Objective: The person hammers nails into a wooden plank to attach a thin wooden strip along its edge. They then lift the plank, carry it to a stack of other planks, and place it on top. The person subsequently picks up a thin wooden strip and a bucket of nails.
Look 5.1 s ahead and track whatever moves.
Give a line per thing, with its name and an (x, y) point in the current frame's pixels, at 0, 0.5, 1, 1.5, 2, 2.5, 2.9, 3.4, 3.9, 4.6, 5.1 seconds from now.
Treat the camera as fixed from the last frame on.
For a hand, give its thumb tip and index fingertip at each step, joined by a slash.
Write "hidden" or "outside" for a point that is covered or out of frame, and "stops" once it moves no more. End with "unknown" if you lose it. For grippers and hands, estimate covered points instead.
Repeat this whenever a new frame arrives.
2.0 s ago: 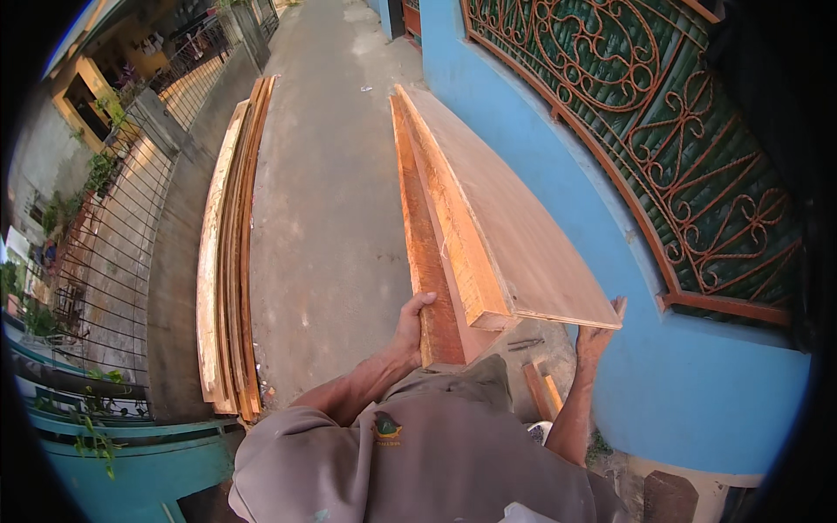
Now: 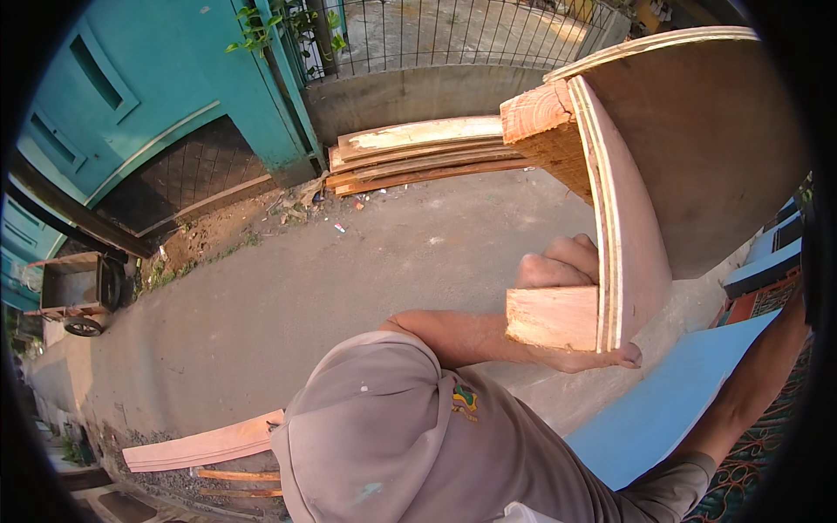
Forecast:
L-shaped plywood plank with timber edging: (667, 196) (540, 203) (501, 251) (534, 254) (538, 257) (486, 263) (408, 242) (326, 227) (299, 239) (259, 218) (238, 215)
left hand: (621, 361)/(594, 288) (376, 278)/(377, 246) (336, 307)/(329, 282) (318, 283)/(310, 292) (334, 282)/(326, 291) (334, 284)/(332, 295) (371, 248)/(340, 275) (372, 241)/(373, 247) (295, 247)/(299, 250) (204, 222)/(211, 226) (170, 235)/(177, 239)

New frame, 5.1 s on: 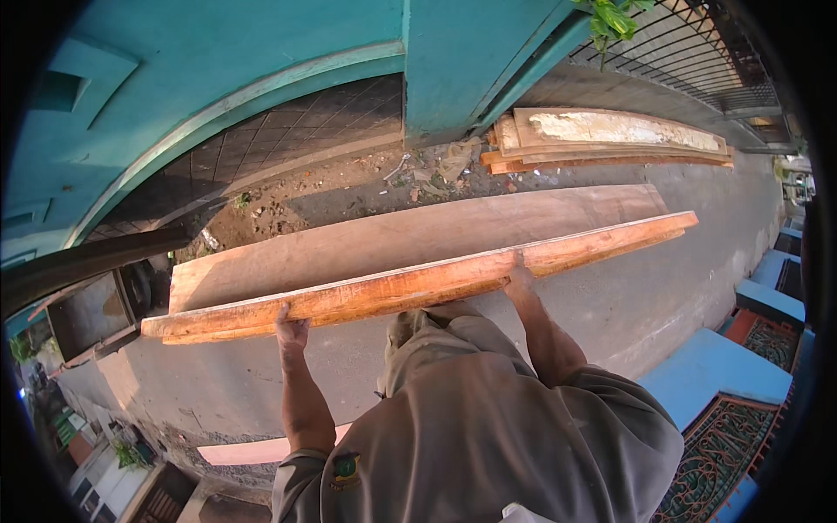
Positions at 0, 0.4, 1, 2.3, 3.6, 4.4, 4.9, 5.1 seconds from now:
L-shaped plywood plank with timber edging: (412, 261) (368, 266) (330, 245) (313, 252) (294, 221) (355, 208) (344, 227) (352, 214)
left hand: (284, 304)/(291, 298) (239, 309)/(247, 305) (224, 280)/(231, 279) (229, 279)/(236, 285) (246, 247)/(226, 239) (257, 243)/(261, 245) (246, 260)/(251, 260) (249, 245)/(255, 246)
right hand: (519, 252)/(510, 259) (464, 249)/(456, 264) (392, 246)/(400, 257) (345, 253)/(347, 261) (298, 197)/(306, 205) (400, 204)/(418, 214) (386, 227)/(401, 233) (386, 212)/(405, 222)

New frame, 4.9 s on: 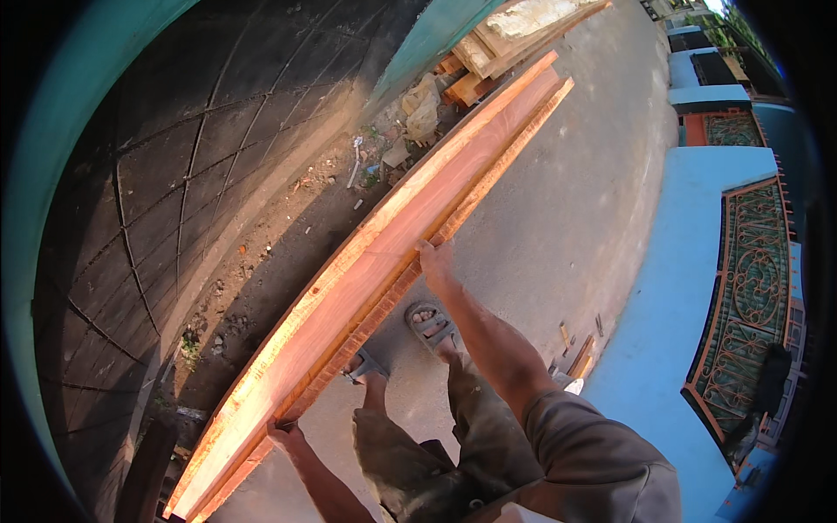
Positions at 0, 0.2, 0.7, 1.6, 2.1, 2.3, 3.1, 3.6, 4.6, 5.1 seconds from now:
L-shaped plywood plank with timber edging: (356, 285) (350, 261) (365, 220) (566, 72) stops
left hand: (268, 417)/(271, 409) (254, 396)/(261, 390) (282, 416)/(273, 406) (516, 224)/(490, 211) (582, 34)/(570, 32) (590, 20)/(574, 12) (597, 14)/(595, 16) (638, 4)/(633, 2) outside outside
right hand: (416, 244)/(435, 239) (398, 227)/(424, 222) (506, 384)/(514, 378) (630, 349)/(622, 354) (662, 247)/(657, 253) (648, 213)/(644, 217) (663, 114)/(660, 118) (656, 82)/(653, 83) (669, 51)/(667, 53) (660, 33)/(659, 35)

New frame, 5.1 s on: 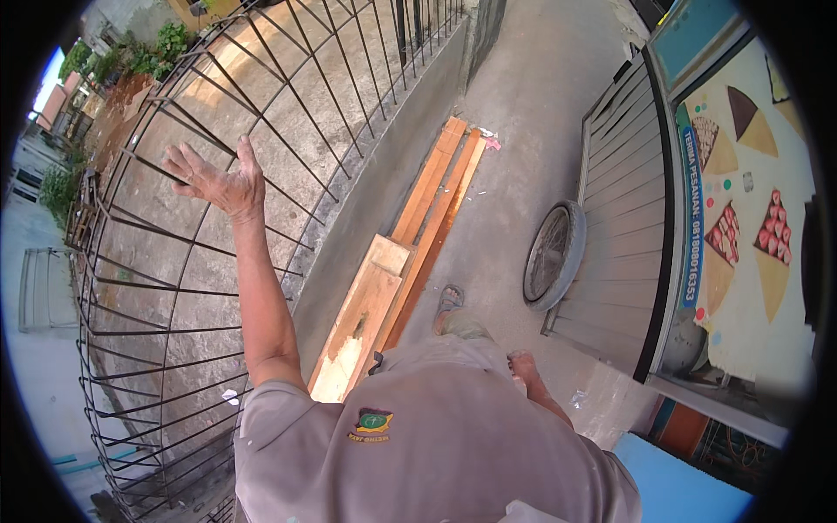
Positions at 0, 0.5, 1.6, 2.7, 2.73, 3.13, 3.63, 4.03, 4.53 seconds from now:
long thin orange wooden strip: (416, 288) (416, 288) (416, 288) (416, 288) (416, 288) (416, 288) (453, 209) (435, 245) (440, 221)
left hand: (239, 140)/(174, 148) (199, 121)/(150, 162) (538, 163)/(540, 183) (566, 97)/(568, 118) (565, 97)/(567, 118) (574, 107)/(579, 128) (572, 114)/(576, 135) (506, 156)/(503, 165) (477, 154)/(476, 163)
right hand: (505, 357)/(506, 357) (525, 200)/(526, 202) (525, 67)/(523, 69) (496, 94)/(490, 95) (496, 98)/(490, 99) (474, 139)/(475, 139) (479, 148)/(478, 148) (474, 142)/(476, 144) (473, 143)/(476, 147)

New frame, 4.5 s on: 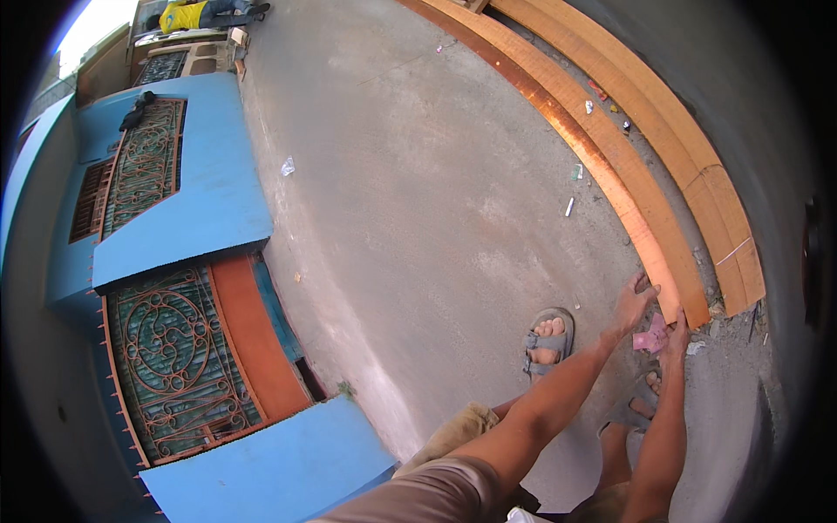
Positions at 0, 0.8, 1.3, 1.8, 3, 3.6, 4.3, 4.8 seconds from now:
long thin orange wooden strip: (549, 105) (419, 113) (89, 307) (152, 495) (219, 313) (174, 325) (199, 184) (195, 182)
left hand: (650, 286)/(640, 270) (623, 316)/(630, 322) (557, 512)/(574, 491) outside outside (216, 388)/(236, 376) (202, 469)/(213, 458) (193, 303)/(202, 300)
right hand: (679, 305)/(672, 305) (634, 385)/(636, 372) outside/(551, 515) outside (233, 393)/(253, 395) (218, 410)/(237, 402) (174, 169)/(180, 194) (169, 178)/(176, 195)

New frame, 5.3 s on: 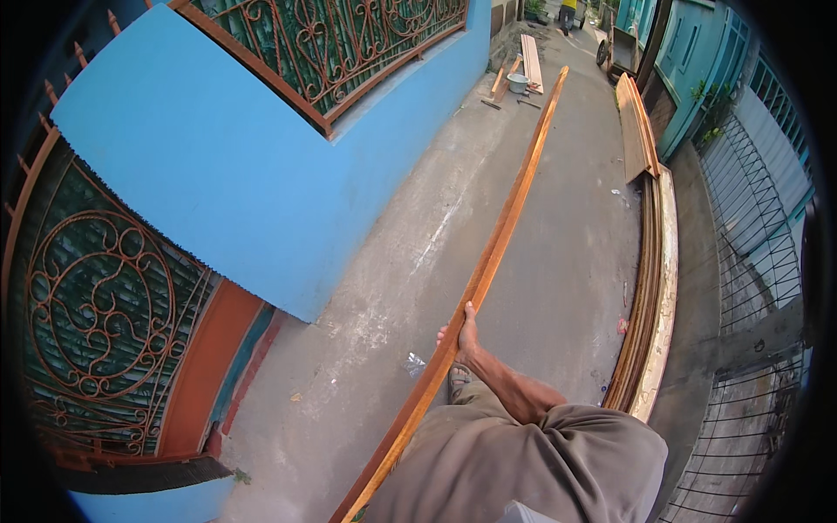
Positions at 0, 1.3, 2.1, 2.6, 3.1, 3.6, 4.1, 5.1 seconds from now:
long thin orange wooden strip: (458, 327) (459, 118) (427, 185) (425, 185) (455, 132) stops
left hand: (368, 429)/(362, 412) (411, 173)/(405, 178) (425, 188)/(420, 191) (428, 190)/(419, 186) (418, 172)/(412, 174) (484, 103)/(478, 114) (493, 78)/(490, 85) (531, 81)/(527, 85)
right hand: (471, 304)/(448, 325) (459, 115)/(452, 129) (514, 208)/(521, 214) (500, 209)/(505, 221) (528, 197)/(531, 209) (550, 104)/(551, 112) (565, 93)/(569, 100) (548, 85)/(551, 91)

